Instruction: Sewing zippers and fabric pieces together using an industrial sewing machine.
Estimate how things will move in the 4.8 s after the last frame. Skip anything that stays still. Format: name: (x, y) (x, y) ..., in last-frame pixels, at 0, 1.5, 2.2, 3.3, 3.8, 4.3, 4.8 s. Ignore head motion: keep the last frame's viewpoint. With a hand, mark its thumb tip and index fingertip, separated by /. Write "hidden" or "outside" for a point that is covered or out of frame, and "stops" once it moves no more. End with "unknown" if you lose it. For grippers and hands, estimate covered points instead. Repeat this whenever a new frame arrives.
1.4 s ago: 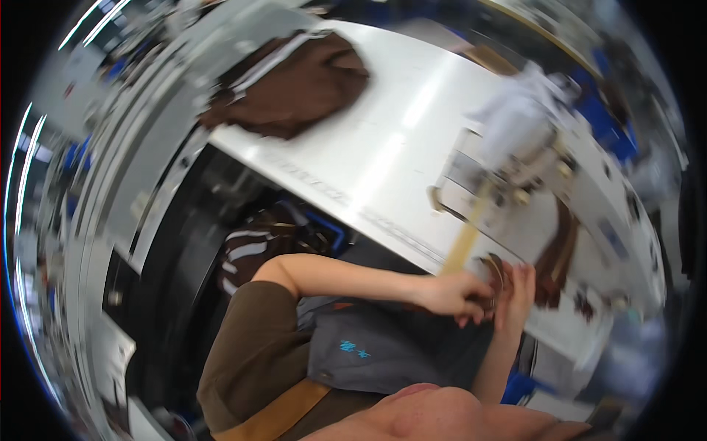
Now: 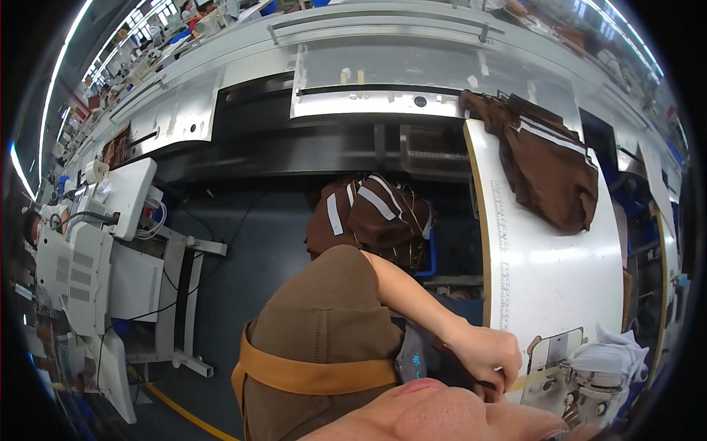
brown fabric piece with white strips: (549, 171) (555, 187) (552, 161) (542, 233) (544, 225) (508, 279) (496, 310)
brown zipper with gold teeth: (486, 390) (511, 371) (514, 365) (527, 352) (499, 366) (471, 377) (519, 411)
left hand: (497, 391)/(498, 390) (537, 151)/(535, 147) (602, 115)/(610, 112) (523, 287)/(525, 294) (546, 144)/(551, 145) (520, 325)/(555, 333) (552, 310)/(569, 318)
right hand: (481, 386)/(484, 380) (504, 371)/(502, 372) (506, 365)/(503, 368) (513, 345)/(534, 333) (513, 314)/(516, 311) (525, 361)/(542, 348) (475, 417)/(517, 397)

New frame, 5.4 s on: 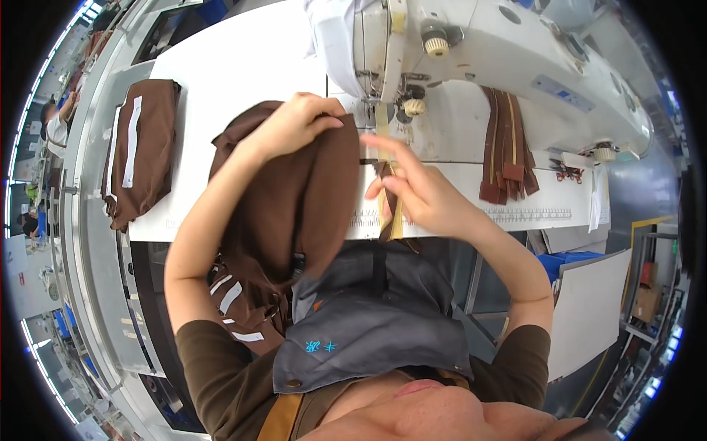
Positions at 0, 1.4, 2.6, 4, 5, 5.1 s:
brown fabric piece with white strips: (293, 193) (304, 193) (297, 155) (294, 125) (276, 89) (276, 88)
brown zipper with gold teeth: (388, 204) (374, 187) (375, 186) (376, 174) stops
left hand: (340, 122)/(340, 115) (362, 124)/(358, 121) (364, 266)/(355, 224) (349, 210)/(360, 191) (346, 145)/(357, 134) (348, 144)/(360, 133)
right hand: (390, 182)/(364, 148) (386, 134)/(387, 124) (403, 242)/(383, 224) (393, 222)/(387, 208) (386, 174)/(380, 160) (387, 172)/(379, 159)

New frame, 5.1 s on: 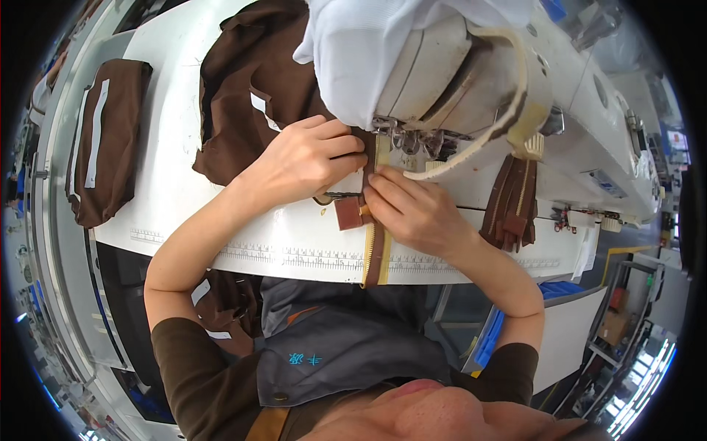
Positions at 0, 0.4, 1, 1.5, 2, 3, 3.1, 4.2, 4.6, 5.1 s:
brown fabric piece with white strips: (261, 88) (255, 70) (252, 66) (255, 44) (263, 51) (243, 158) (245, 155) (238, 157) (236, 133) (249, 132)
brown zipper with gold teeth: (374, 209) (373, 204) (383, 221) (374, 207) (371, 202) (374, 233) (374, 232) (374, 235) (372, 222) (375, 220)
left hand: (340, 170)/(357, 158) (332, 141)/(350, 131) (328, 164)/(348, 156) (325, 133)/(352, 117) (253, 10)/(271, 5) (351, 151)/(347, 144) (348, 154)/(344, 147) (327, 151)/(353, 145) (326, 136)/(356, 131) (311, 225)/(311, 194)
right hand: (381, 207)/(374, 191) (409, 168)/(392, 149) (377, 179)/(385, 177) (367, 187)/(374, 152) (360, 234)/(373, 206) (377, 195)/(371, 179) (377, 194)/(371, 179) (379, 197)/(369, 179) (398, 169)/(397, 154) (399, 266)/(384, 250)

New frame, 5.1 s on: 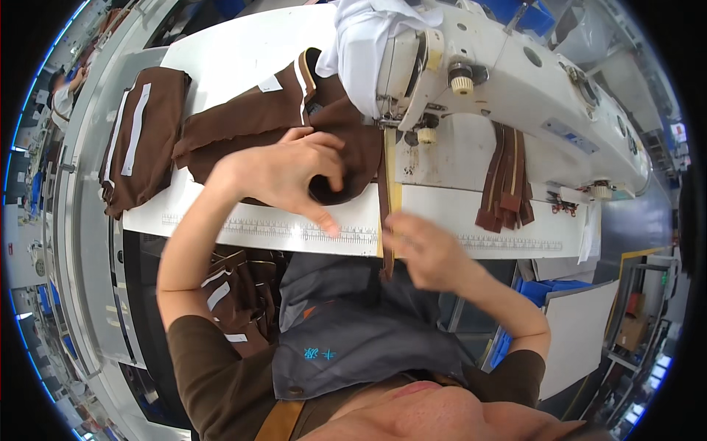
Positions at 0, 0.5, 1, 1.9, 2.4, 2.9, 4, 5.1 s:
brown fabric piece with white strips: (282, 127) (280, 187) (290, 168) (281, 111) (281, 104) (280, 102) (277, 100) (279, 91)
brown zipper with gold teeth: (386, 204) (384, 197) (380, 182) (377, 147) (380, 140) (378, 135) (377, 137) (372, 128)
left hand: (331, 202)/(331, 180) (342, 273)/(348, 263) (351, 245)/(362, 239) (364, 162)/(368, 159) (364, 148)/(370, 143) (366, 146)/(371, 140) (366, 139)/(372, 133) (354, 136)/(363, 128)
right hand: (409, 245)/(395, 229) (392, 276)/(381, 265) (388, 253)/(385, 243) (396, 172)/(391, 164) (408, 149)/(400, 147) (399, 161)/(389, 145) (397, 147)/(395, 139) (401, 141)/(402, 133)

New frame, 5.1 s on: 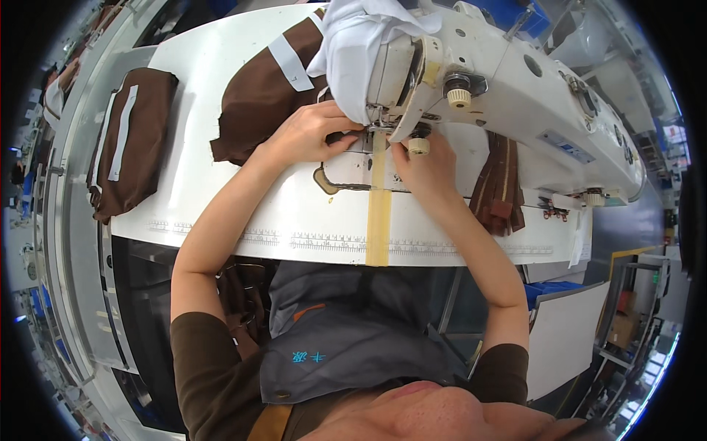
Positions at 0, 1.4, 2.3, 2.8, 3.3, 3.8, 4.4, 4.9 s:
brown fabric piece with white strips: (271, 90) (239, 219) (229, 297) hidden hidden hidden hidden hidden
brown zipper with gold teeth: (365, 131) (312, 173) hidden hidden hidden hidden hidden hidden
brown zipper with gold teeth: hidden hidden hidden (490, 188) (426, 164) (410, 220) (311, 318) (324, 308)
left hand: (346, 138)/(356, 130) (276, 220)/(278, 212) (267, 281)/(266, 266) (480, 185)/(480, 182) (425, 162)/(426, 164) (395, 238)/(401, 230) (223, 238)/(231, 239) (277, 263)/(270, 266)
right hand: (394, 144)/(396, 136) (311, 230)/(309, 228) (494, 189)/(506, 194) (489, 200)/(490, 193) (480, 140)/(479, 134) (414, 155)/(426, 145) (336, 317)/(338, 307) (353, 315)/(370, 311)

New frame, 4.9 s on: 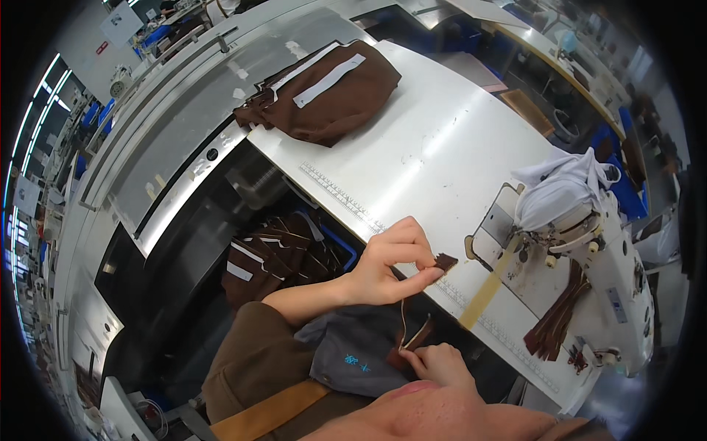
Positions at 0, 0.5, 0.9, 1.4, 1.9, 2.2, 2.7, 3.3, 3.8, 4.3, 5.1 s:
brown fabric piece with white strips: (326, 94) (326, 94) (348, 76) (408, 166) (396, 186) (398, 219) (410, 232) (403, 255) (411, 268) (411, 268) (412, 258)
brown zipper with gold teeth: (411, 331) (451, 313) (458, 311) (454, 285) (411, 298) (417, 315) (425, 315) (480, 313) (472, 297) stops
brown fabric piece with white edging: hidden hidden hidden (331, 104) (330, 96) (324, 81) (325, 87) stops
left hand: (434, 274)/(428, 273) (303, 117)/(287, 111) (348, 66)/(343, 59) (384, 177)/(406, 169) (324, 32)/(330, 27) (306, 36)/(296, 36) (449, 175)/(460, 174) (482, 225)/(482, 221) (494, 243)/(494, 240) (496, 242)/(496, 240) (495, 233)/(502, 220)
right hand: (409, 352)/(418, 358) (465, 307)/(457, 300) (470, 299)/(475, 284) (452, 289)/(449, 270) (429, 280)/(430, 258) (437, 308)/(439, 288) (441, 316)/(446, 291) (484, 305)/(489, 293) (499, 252)/(498, 252) (501, 250)/(497, 251) (494, 272)/(497, 251)

